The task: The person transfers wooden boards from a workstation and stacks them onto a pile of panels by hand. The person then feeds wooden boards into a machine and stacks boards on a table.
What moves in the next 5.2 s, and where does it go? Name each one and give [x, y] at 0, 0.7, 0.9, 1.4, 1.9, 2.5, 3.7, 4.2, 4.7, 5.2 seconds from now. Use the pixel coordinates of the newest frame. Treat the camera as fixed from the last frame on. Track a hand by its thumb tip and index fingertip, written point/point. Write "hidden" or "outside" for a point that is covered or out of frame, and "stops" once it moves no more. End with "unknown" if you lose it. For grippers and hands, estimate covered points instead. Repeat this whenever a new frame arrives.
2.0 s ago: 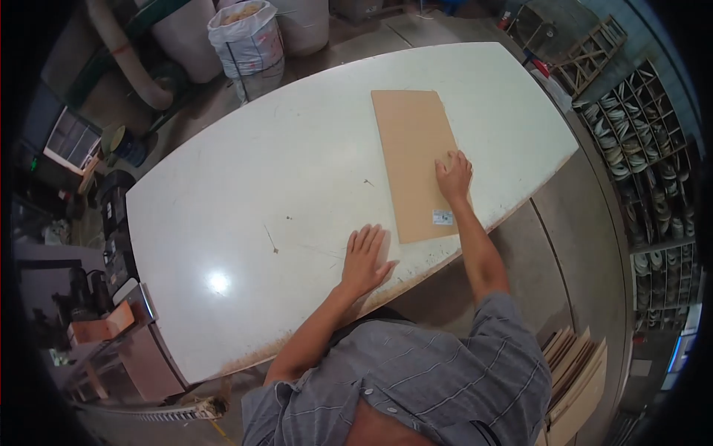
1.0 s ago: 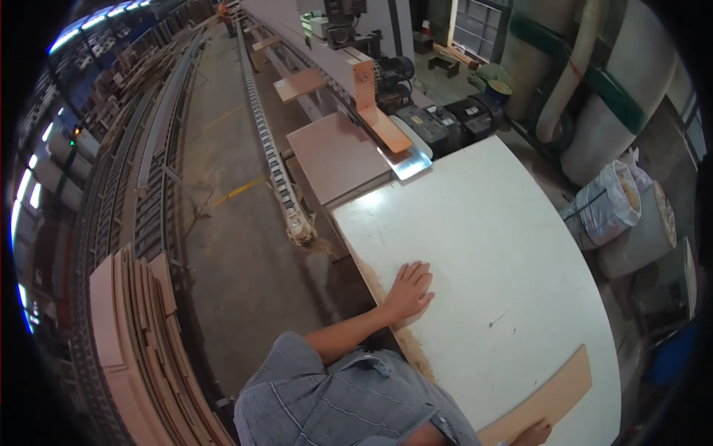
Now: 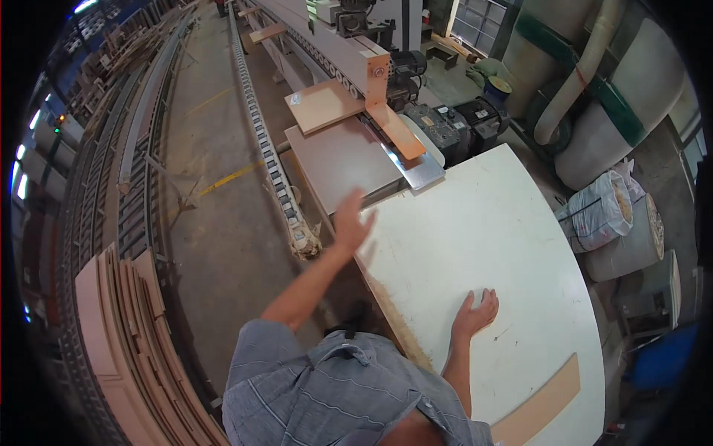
notched tan board with label: [325, 106] [357, 131] [379, 148] [479, 254] [555, 419] [547, 419] [541, 406] stops
notched tan board with label: [267, 32] [267, 32] [267, 32] [267, 32] [267, 32] [267, 32] [267, 32] [351, 142] [388, 182] [528, 354]
left hand: [374, 213]/[363, 193] [342, 128]/[327, 114] [353, 147]/[338, 132] [415, 255]/[407, 231] [513, 412]/[526, 399] [507, 435]/[524, 422] [424, 271]/[424, 255] [332, 139]/[314, 123] [361, 167]/[345, 149] [459, 322]/[455, 302]
right hand: [473, 296]/[487, 291] [459, 280]/[472, 276] [424, 237]/[438, 234] [465, 271]/[473, 269] [545, 422]/[544, 422] [531, 432]/[535, 436] [545, 405]/[552, 409] [422, 247]/[432, 241] [399, 215]/[410, 213] [502, 343]/[513, 345]

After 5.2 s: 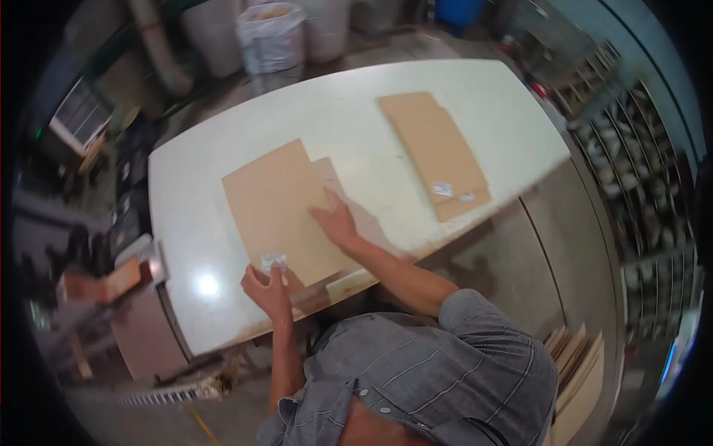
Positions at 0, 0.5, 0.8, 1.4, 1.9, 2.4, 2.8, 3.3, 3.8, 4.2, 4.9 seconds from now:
notched tan board with label: [284, 217] [460, 148] [454, 140] [443, 143] [408, 156] [408, 156] [408, 156] [408, 156] [408, 156] [408, 156] hidden
notched tan board with central label: [81, 359] [81, 359] [81, 359] [81, 359] [81, 359] [138, 323] [154, 314] [196, 268] [398, 152] [465, 144] [455, 141]
left hand: [275, 264]/[255, 265] [440, 186]/[423, 175] [455, 187]/[437, 167] [439, 201]/[417, 184] [185, 312]/[170, 316] [126, 344]/[117, 354] [132, 335]/[127, 343] [202, 311]/[188, 319] [381, 208]/[368, 192] [460, 188]/[443, 166] [455, 187]/[436, 166]
right hand: [315, 208]/[326, 190] [465, 146]/[468, 144] [462, 146]/[468, 139] [462, 144]/[469, 136] [325, 184]/[326, 174] [206, 303]/[201, 288] [183, 310]/[181, 291] [223, 264]/[221, 250] [427, 158]/[431, 152] [475, 151]/[480, 148] [470, 149]/[468, 144]

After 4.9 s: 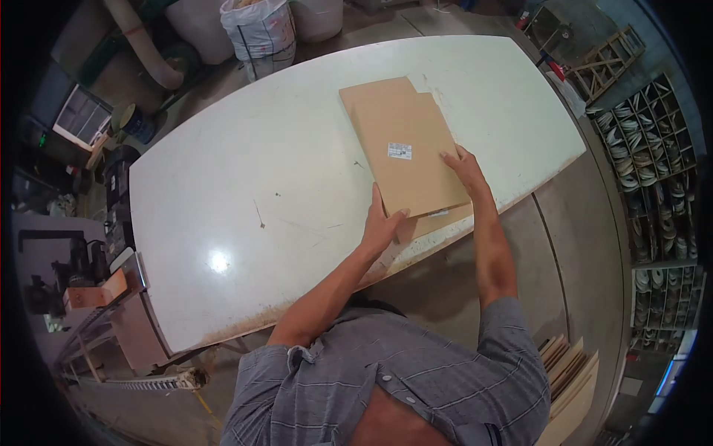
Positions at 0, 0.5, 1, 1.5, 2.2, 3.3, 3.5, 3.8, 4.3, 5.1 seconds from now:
narrow tan plank with label: hidden hidden hidden hidden hidden [122, 351] [130, 348] [147, 303] [442, 182] [449, 137]
left hand: [407, 211]/[388, 182] [393, 205]/[371, 188] [407, 207]/[386, 188] [419, 207]/[398, 184] [238, 285]/[235, 275] [141, 347]/[126, 349] [158, 343]/[140, 348] [204, 313]/[173, 310] [355, 265]/[336, 232] [305, 248]/[294, 233]
right hand: [442, 154]/[444, 146] [446, 169]/[449, 164] [451, 170]/[449, 164] [456, 163]/[456, 159] [385, 158]/[389, 145] [184, 303]/[183, 299] [188, 314]/[182, 298] [195, 297]/[194, 268] [449, 157]/[452, 133] [447, 133]/[464, 121]

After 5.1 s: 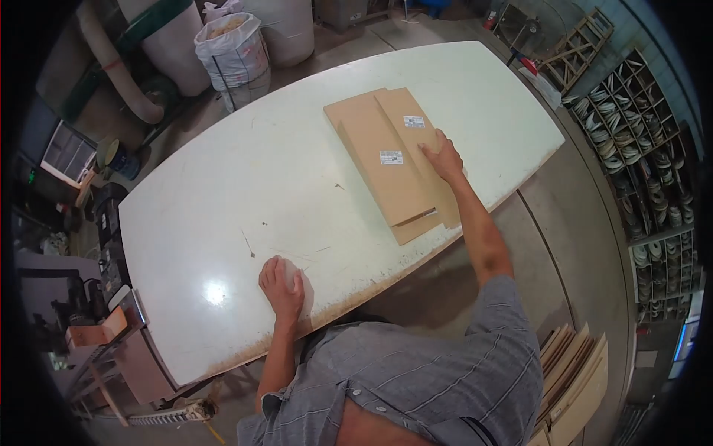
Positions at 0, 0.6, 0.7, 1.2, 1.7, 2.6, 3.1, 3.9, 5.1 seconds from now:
narrow tan plank with label: [102, 387] [102, 387] [102, 387] [102, 387] [124, 387] [196, 268] [391, 180] [384, 166] [389, 170]
left hand: [296, 274]/[283, 260] [294, 279]/[279, 267] [278, 294]/[262, 283] [151, 386]/[141, 396] [142, 386]/[127, 392] [237, 310]/[198, 298] [387, 224]/[368, 198] [369, 234]/[356, 210] [147, 400]/[140, 409]
right hand: [421, 146]/[437, 132] [390, 144]/[400, 131] [347, 165]/[351, 151] [191, 313]/[188, 309] [181, 322]/[179, 319] [215, 272]/[226, 240] [383, 167]/[392, 146] [386, 192]/[398, 166] [181, 332]/[180, 327]

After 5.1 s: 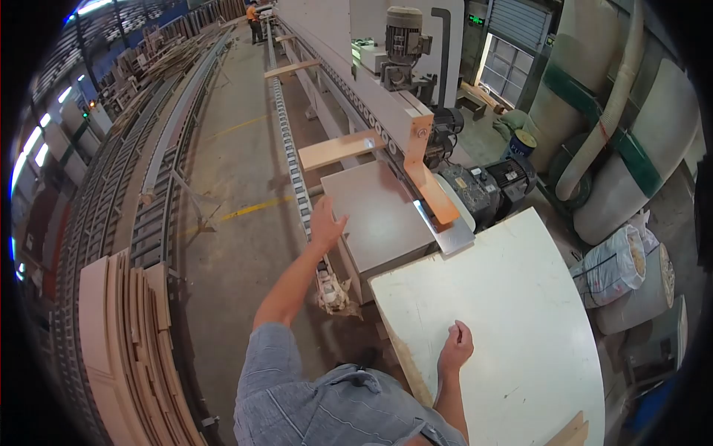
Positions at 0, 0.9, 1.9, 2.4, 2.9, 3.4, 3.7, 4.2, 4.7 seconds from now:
narrow tan plank with label: [341, 148] [371, 199] outside outside outside outside outside outside outside
long narrow tan plank with label: [292, 68] [292, 68] [292, 68] [292, 68] [292, 68] [292, 68] [292, 68] [292, 68] [364, 207]
left hand: [345, 216]/[332, 198] [374, 223]/[361, 192] [496, 445]/[517, 419] [485, 431]/[501, 423] [486, 430]/[500, 423] [486, 429]/[500, 422] [480, 420]/[492, 412] [411, 267]/[399, 239] [365, 230]/[358, 194]
right hand: [456, 329]/[457, 324] [459, 327]/[458, 323] outside unknown

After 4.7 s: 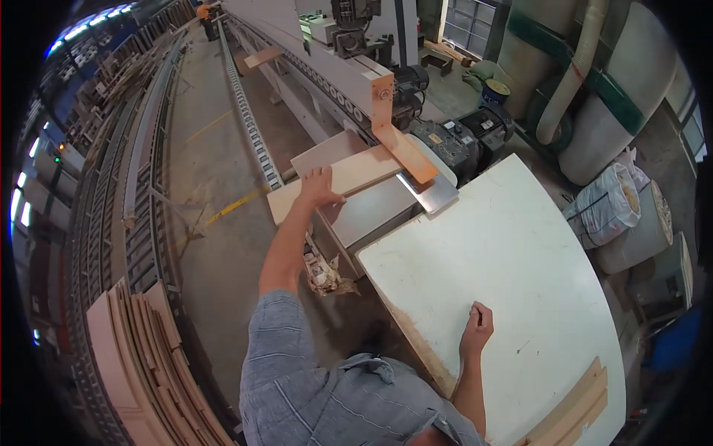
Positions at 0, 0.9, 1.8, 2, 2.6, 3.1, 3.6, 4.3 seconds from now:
long narrow tan plank with label: [338, 181] [544, 385] [562, 440] [563, 437] [560, 433] [564, 420] stops
wide tan board with corner label: [263, 57] [263, 57] [263, 57] [263, 57] [263, 57] [263, 57] [343, 146] [397, 195]
left hand: [342, 204]/[329, 168] [517, 410]/[529, 382] outside/[552, 445] outside/[553, 444] [500, 362]/[505, 355] [408, 269]/[402, 255] [330, 159]/[312, 146] [374, 187]/[356, 173]
right hand: [477, 311]/[475, 305] [543, 384]/[560, 379] [556, 434]/[569, 431] [558, 431]/[571, 428] [558, 425]/[574, 420] [510, 349]/[514, 340] [455, 291]/[457, 285] [445, 269]/[453, 264]

